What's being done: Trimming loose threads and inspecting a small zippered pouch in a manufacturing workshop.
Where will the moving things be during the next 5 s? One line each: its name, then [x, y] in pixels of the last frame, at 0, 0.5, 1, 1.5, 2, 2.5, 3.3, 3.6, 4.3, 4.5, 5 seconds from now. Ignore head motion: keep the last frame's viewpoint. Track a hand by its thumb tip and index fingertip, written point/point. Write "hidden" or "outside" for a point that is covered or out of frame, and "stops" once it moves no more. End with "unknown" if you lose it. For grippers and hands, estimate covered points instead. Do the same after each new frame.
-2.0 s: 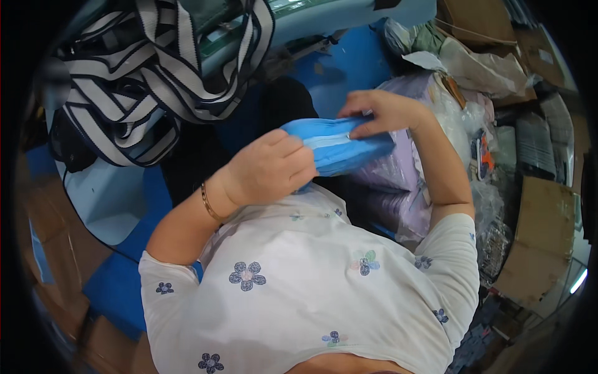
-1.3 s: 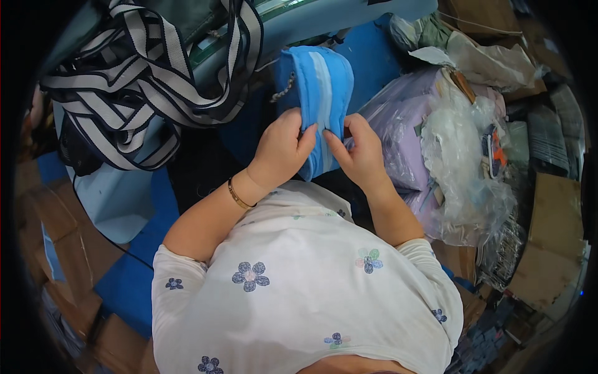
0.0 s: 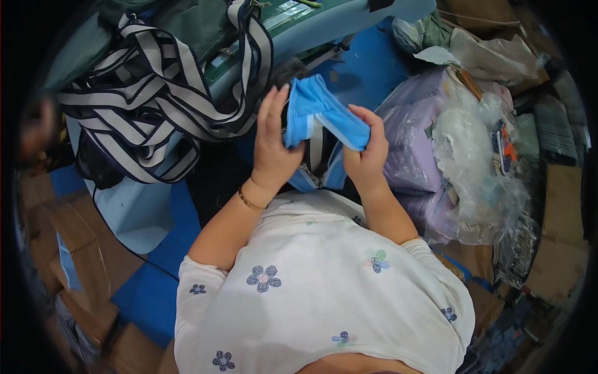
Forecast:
small blue zippered pouch: [320, 126] [317, 138] [319, 132] [315, 128] [290, 130] [259, 162] [265, 151] [265, 152] [267, 159] [266, 155] [269, 154]
thread snips: [306, 3] [306, 3] [306, 3] [306, 3] [306, 3] [306, 3] [306, 3] [306, 3] outside outside [305, 121]
left hand: [295, 135]/[285, 92] [299, 156]/[302, 127] [303, 157]/[318, 133] [330, 200]/[333, 173] [266, 123]/[279, 116] [273, 157]/[266, 145] [251, 154]/[250, 159] [247, 154]/[251, 157] [249, 156]/[260, 157] [253, 155]/[262, 157] [263, 149]/[273, 151]
right hand: [347, 128]/[355, 107] [341, 151]/[353, 136] [336, 163]/[351, 142] [335, 159]/[348, 140] [301, 171]/[298, 152] [279, 144]/[272, 133] [281, 150]/[283, 144] [281, 159]/[286, 151] [305, 1]/outside outside [311, 135]/[302, 109]

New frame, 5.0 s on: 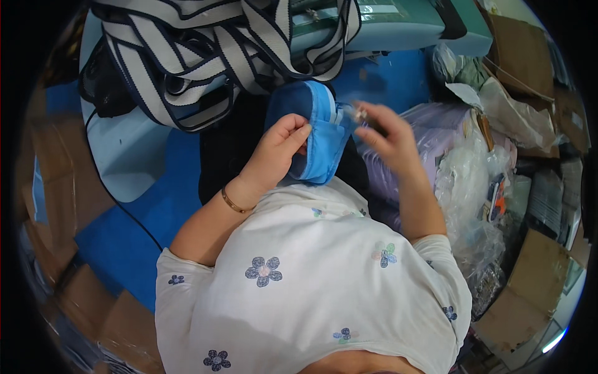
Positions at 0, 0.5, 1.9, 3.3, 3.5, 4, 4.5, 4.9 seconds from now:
thread snips: [355, 114] [344, 152] [347, 154] [350, 156] [349, 155] [347, 157] [346, 157] [406, 53]
left hand: [307, 126]/[315, 131] [315, 134]/[323, 138] stops
right hand: [358, 131]/[358, 102] [341, 162]/[348, 138] [346, 162]/[350, 143] [350, 162]/[353, 144] [352, 161]/[353, 143] [349, 163]/[352, 145] [350, 162]/[350, 144] [391, 61]/[404, 48]

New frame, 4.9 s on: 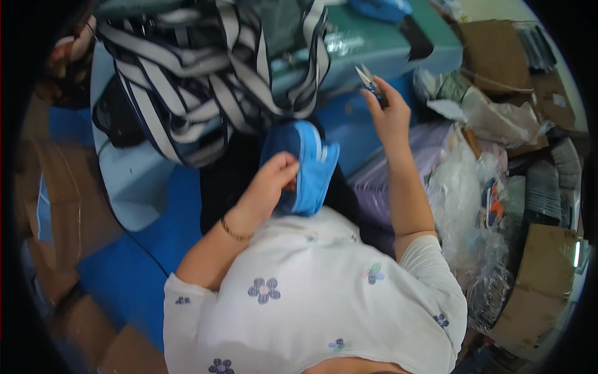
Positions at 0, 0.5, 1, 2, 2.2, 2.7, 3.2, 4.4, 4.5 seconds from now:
small blue zippered pouch: [302, 166] [307, 180] [307, 189] [329, 161] [333, 172] [337, 205] [349, 186] [332, 175] [330, 167]
thread snips: [371, 85] [359, 30] stops
left hand: [297, 165]/[301, 170] [290, 169]/[300, 171] [289, 167]/[295, 172] [297, 154]/[301, 133] [313, 182]/[331, 160] [320, 207]/[339, 206] [335, 162]/[333, 148] [327, 172]/[320, 152] [323, 171]/[318, 154]
right hand: [362, 94]/[372, 80] [337, 57]/[338, 42] [338, 195]/[318, 192] [347, 210]/[346, 198] [361, 166]/[375, 133] [367, 209]/[352, 196] [365, 204]/[354, 163] [342, 204]/[354, 147] [322, 188]/[337, 146]

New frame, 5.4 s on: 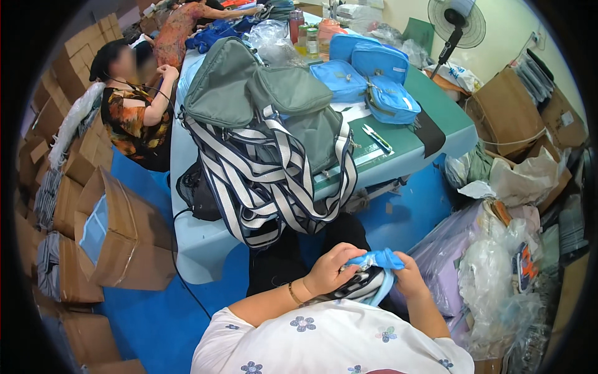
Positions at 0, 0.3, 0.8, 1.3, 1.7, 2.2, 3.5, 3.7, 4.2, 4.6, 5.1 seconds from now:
small blue zippered pouch: [372, 273] [369, 280] [356, 252] [350, 272] [379, 236] [371, 256] [381, 266] [379, 263] [383, 266] [379, 252] [390, 253]
left hand: [357, 264]/[361, 247] [367, 239]/[374, 244] [335, 223]/[337, 217] [330, 230]/[349, 230] [337, 274]/[345, 263] [351, 260]/[351, 248] [350, 257]/[350, 251] [342, 236]/[343, 234] [359, 227]/[359, 232] [342, 220]/[355, 210] [366, 261]/[366, 234]
right hand: [390, 261]/[386, 256] [367, 259]/[355, 257] [376, 226]/[374, 210] [367, 235]/[361, 219] [417, 221]/[405, 214] [395, 246]/[389, 237] [424, 235]/[415, 238] [418, 247]/[407, 247] [405, 235]/[384, 231] [396, 230]/[369, 224] [367, 250]/[371, 233]

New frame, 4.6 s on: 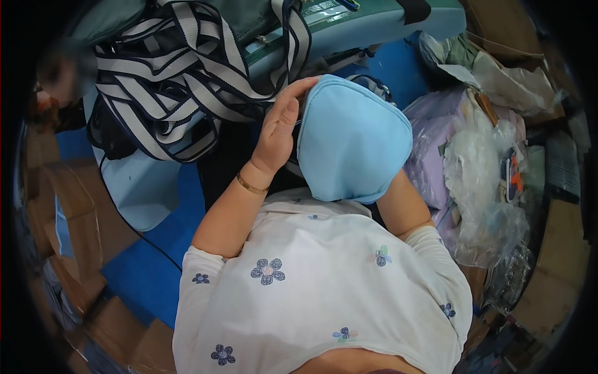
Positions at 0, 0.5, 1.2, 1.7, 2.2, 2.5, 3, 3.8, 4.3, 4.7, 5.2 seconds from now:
small blue zippered pouch: [353, 138] [368, 138] [399, 128] [408, 111] [381, 149] [367, 146] [358, 159] [331, 148] [313, 123] [325, 131] [337, 132]
left hand: [294, 98]/[313, 83] [337, 150]/[332, 113] [365, 176]/[385, 155] [372, 210]/[397, 208] [336, 136]/[353, 130] [313, 144]/[330, 142] [331, 184]/[324, 134] [301, 131]/[307, 132] [288, 123]/[292, 120] [290, 127]/[295, 126] [307, 123]/[313, 123]
right hand: [375, 108]/[335, 100] [336, 135]/[340, 112] [348, 105]/[356, 83] [368, 92]/[379, 70] [336, 134]/[341, 98] [340, 149]/[336, 117] [341, 163]/[342, 132] [348, 159]/[339, 144] [348, 152]/[359, 147] [371, 143]/[361, 140] [384, 131]/[364, 129]

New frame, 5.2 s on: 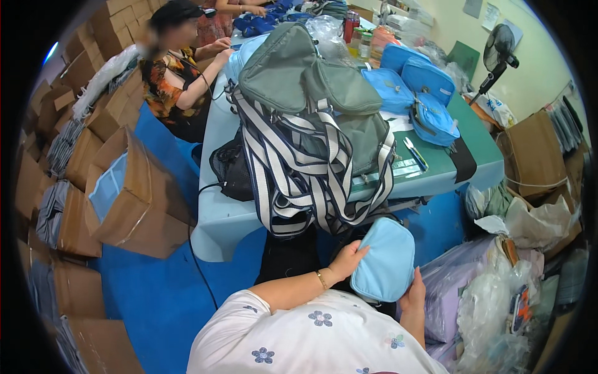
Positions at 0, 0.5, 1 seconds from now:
left hand: [366, 247]/[370, 249] [360, 238]/[357, 223] [350, 234]/[348, 230]
right hand: [419, 267]/[404, 263] [393, 276]/[384, 268] [415, 271]/[409, 268]

